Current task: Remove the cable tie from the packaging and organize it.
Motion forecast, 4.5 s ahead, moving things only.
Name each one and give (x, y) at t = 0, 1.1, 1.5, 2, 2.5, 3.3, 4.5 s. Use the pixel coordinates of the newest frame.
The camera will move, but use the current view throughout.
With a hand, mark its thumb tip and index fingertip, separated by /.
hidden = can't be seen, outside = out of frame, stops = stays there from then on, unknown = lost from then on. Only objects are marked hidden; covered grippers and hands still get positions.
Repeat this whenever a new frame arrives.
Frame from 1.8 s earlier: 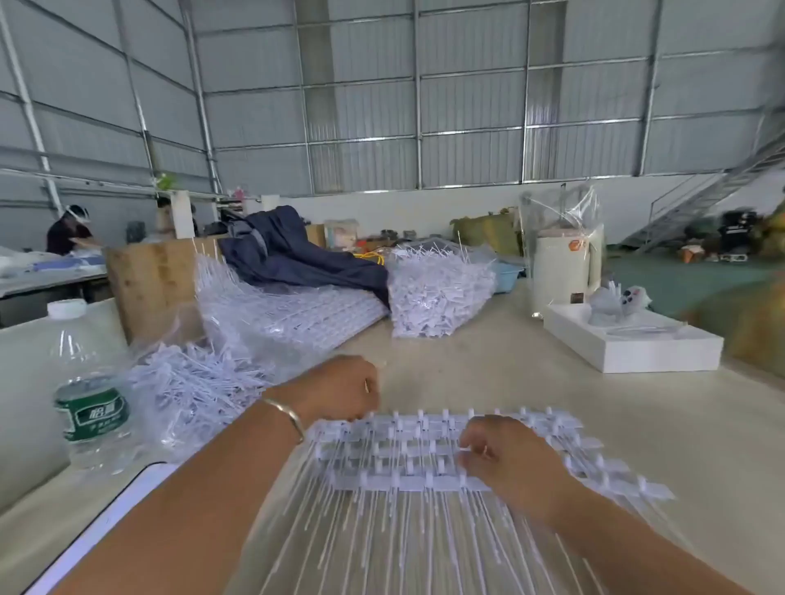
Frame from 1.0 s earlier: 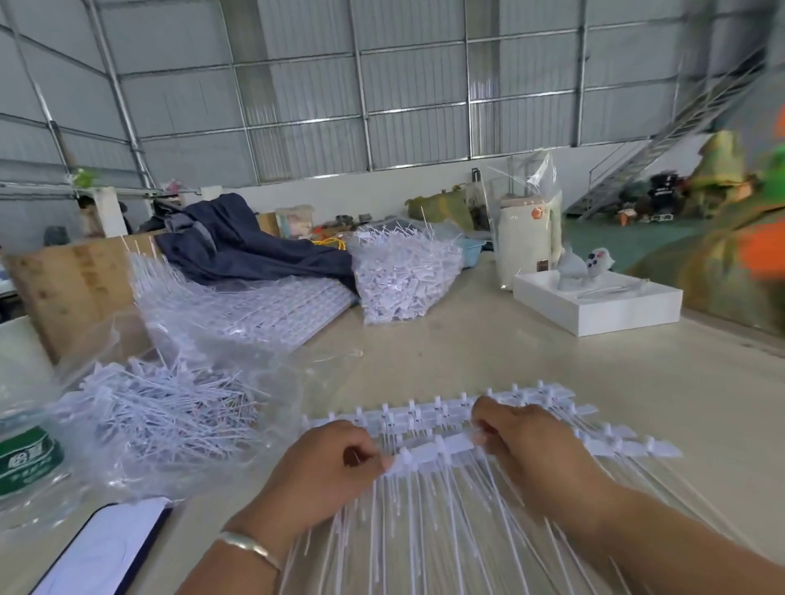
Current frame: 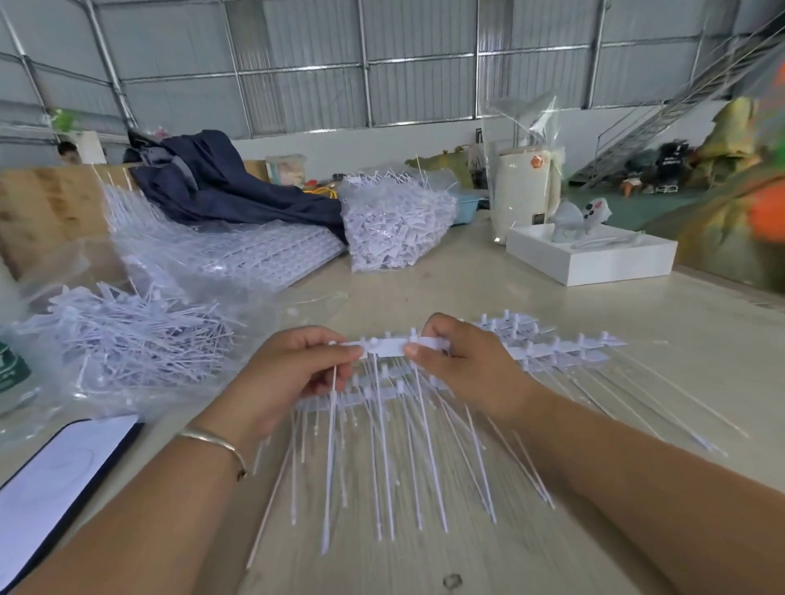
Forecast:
white cable tie strip: (405, 347) (408, 342) (408, 333) (413, 362) (418, 343) (415, 327) (410, 342)
bunch of separated white cable ties: hidden hidden hidden hidden (343, 339) (318, 324) (325, 322)
left hand: (364, 352)/(360, 354) (397, 348)/(394, 359) (370, 330)/(338, 338) (372, 364)/(367, 374) (365, 339)/(355, 357) (376, 326)/(379, 346) (390, 352)/(369, 353)
right hand: (405, 340)/(434, 356) (399, 351)/(430, 378) (417, 330)/(419, 338) (431, 345)/(420, 349) (449, 338)/(451, 346) (429, 325)/(457, 343) (421, 334)/(413, 328)

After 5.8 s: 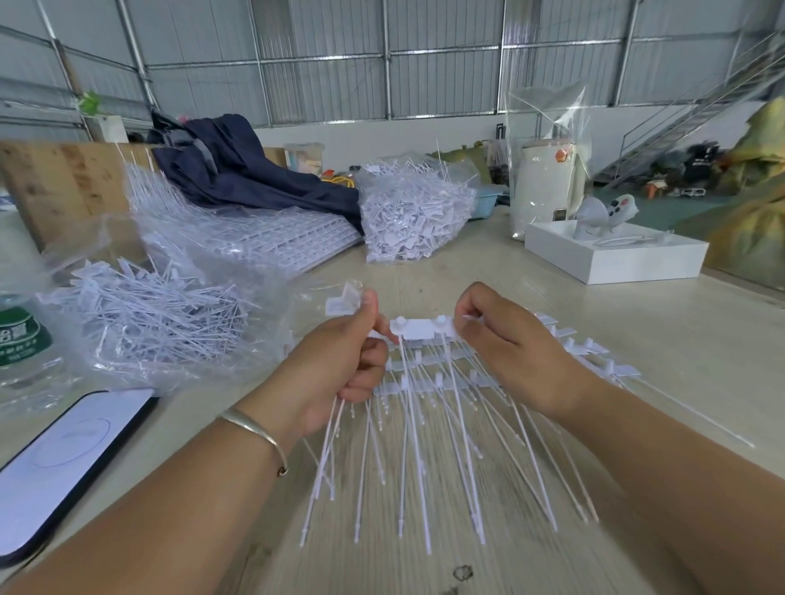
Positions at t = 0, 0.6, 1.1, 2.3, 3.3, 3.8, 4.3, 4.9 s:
white cable tie strip: (429, 328) (432, 330) (429, 323) (450, 344) (435, 325) (435, 324) (443, 322) (466, 296)
bunch of separated white cable ties: (346, 305) (346, 301) (371, 305) (371, 316) (352, 308) (352, 312) (385, 329) (361, 313)
left hand: (378, 287)/(386, 336) (413, 338)/(404, 333) (425, 333)/(421, 338) (424, 377)/(412, 371) (423, 339)/(408, 340) (413, 332)/(379, 339) (443, 334)/(428, 353) (402, 333)/(377, 335)
right hand: (461, 317)/(465, 333) (440, 318)/(487, 340) (423, 328)/(448, 349) (459, 328)/(456, 332) (445, 318)/(454, 330) (444, 313)/(491, 333) (442, 325)/(457, 345) (475, 296)/(499, 321)

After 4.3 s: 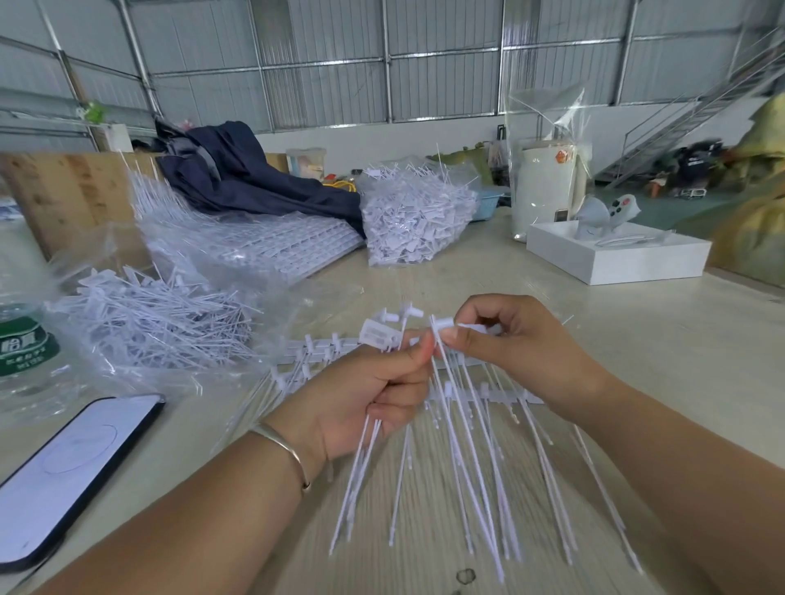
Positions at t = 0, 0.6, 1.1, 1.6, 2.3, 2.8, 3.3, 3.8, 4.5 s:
white cable tie strip: (444, 326) (466, 299) (441, 334) (434, 334) (446, 298) (436, 346) (436, 330) (439, 317) (444, 323)
bunch of separated white cable ties: (386, 334) (363, 317) (357, 314) (349, 314) (363, 312) (358, 319) (355, 318) (389, 316) (354, 310)
left hand: (444, 339)/(429, 358) (403, 337)/(378, 339) (402, 296)/(412, 341) (410, 334)/(382, 346) (409, 352)/(395, 339) (411, 316)/(414, 339) (420, 340)/(401, 350) (446, 329)/(430, 356) (396, 295)/(417, 341)
right hand: (443, 329)/(459, 348) (475, 300)/(500, 324) (459, 325)/(485, 343) (448, 328)/(493, 349) (453, 291)/(485, 331) (450, 342)/(461, 357) (449, 325)/(475, 345) (430, 325)/(437, 351) (462, 327)/(458, 320)

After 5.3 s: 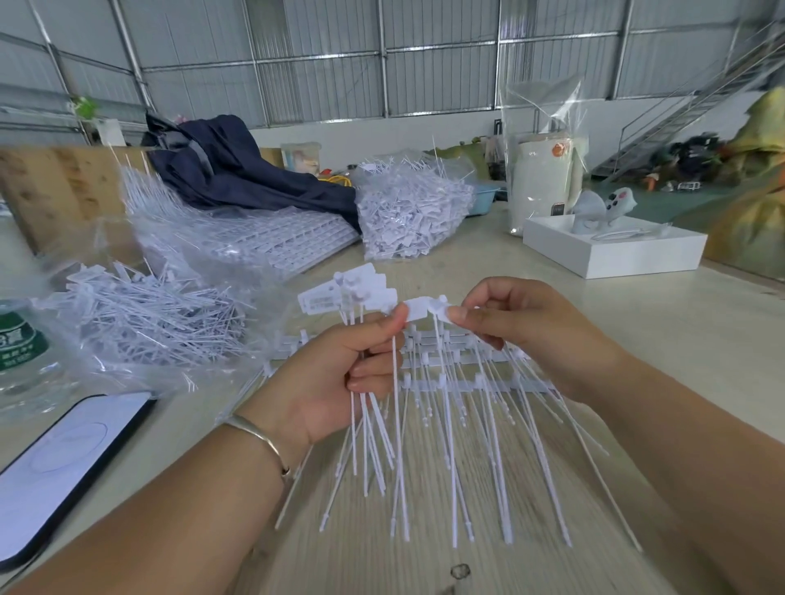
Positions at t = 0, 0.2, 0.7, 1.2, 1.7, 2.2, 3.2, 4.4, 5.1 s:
white cable tie strip: (432, 308) (434, 303) (431, 312) (436, 319) (457, 354) (458, 333) (439, 303) (492, 360) (457, 337)
bunch of separated white cable ties: (351, 301) (360, 302) (365, 295) (353, 301) (380, 312) (365, 320) (362, 301) (379, 316) (378, 317)
left hand: (414, 315)/(388, 331) (425, 318)/(408, 330) (425, 309)/(392, 338) (420, 320)/(405, 334) (441, 373)/(400, 370) (426, 351)/(397, 353) (420, 314)/(374, 325) (429, 364)/(389, 357) (452, 343)/(421, 360)
right hand: (447, 310)/(460, 321) (448, 308)/(461, 314) (433, 323)/(446, 328) (447, 316)/(439, 307) (464, 339)/(455, 337) (467, 320)/(469, 324) (457, 318)/(468, 323) (486, 337)/(489, 344) (443, 317)/(463, 323)

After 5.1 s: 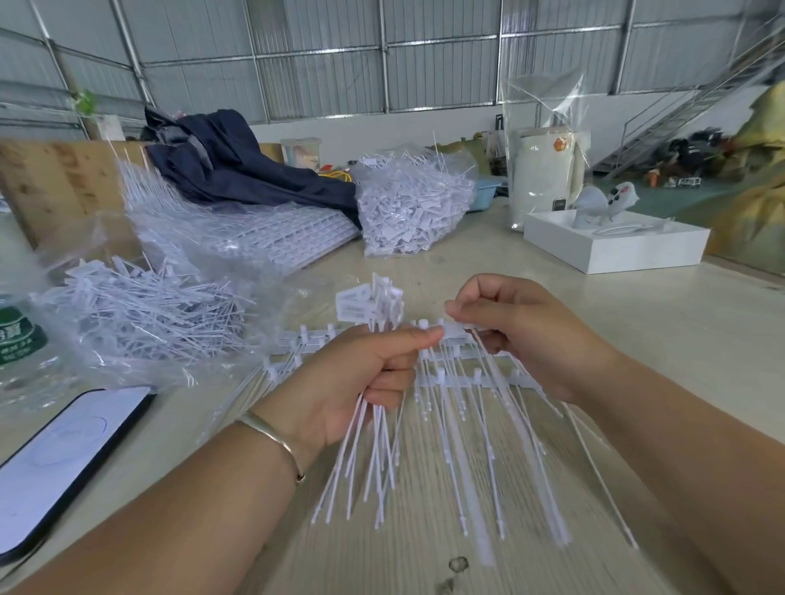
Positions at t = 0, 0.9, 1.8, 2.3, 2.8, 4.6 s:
white cable tie strip: (456, 331) (440, 298) (436, 302) hidden hidden hidden
bunch of separated white cable ties: (377, 310) (372, 300) (383, 315) (360, 307) (344, 321) hidden
clear plastic bag of loose cable ties: (150, 309) (150, 309) (150, 309) (150, 309) (150, 309) (125, 291)
left hand: (451, 337)/(419, 354) (432, 317)/(416, 325) (426, 297)/(451, 340) (394, 274)/(368, 326) (347, 256)/(361, 321) (191, 281)/(188, 294)
right hand: (442, 310)/(463, 317) (444, 314)/(421, 329) (447, 287)/(461, 320) (417, 306)/(387, 330) (395, 356)/(369, 384) (295, 245)/(294, 251)

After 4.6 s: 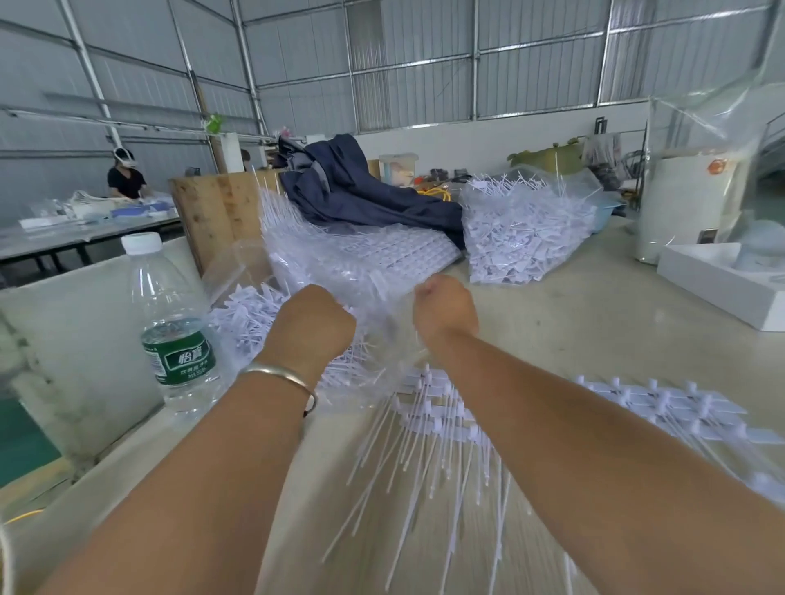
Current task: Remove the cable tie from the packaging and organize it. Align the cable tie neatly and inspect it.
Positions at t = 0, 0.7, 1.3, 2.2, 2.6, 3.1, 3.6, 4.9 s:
white cable tie strip: (442, 382) (442, 382) (442, 382) (561, 380) (597, 336) (614, 318) (596, 390) (583, 377)
clear plastic bag of loose cable ties: (288, 329) (298, 319) (309, 334) stops
left hand: (336, 318)/(334, 331) (350, 315)/(346, 318) (501, 359)/(516, 358) (458, 348)/(455, 336) (487, 352)/(500, 340) (491, 370)/(505, 382) (509, 364)/(496, 374) (554, 387)/(561, 392)
right hand: (427, 283)/(423, 288) (425, 273)/(414, 308) (586, 441)/(572, 395) (590, 395)/(601, 353) (635, 376)/(676, 311) (731, 360)/(703, 285) (687, 399)/(698, 400) (599, 376)/(641, 416)

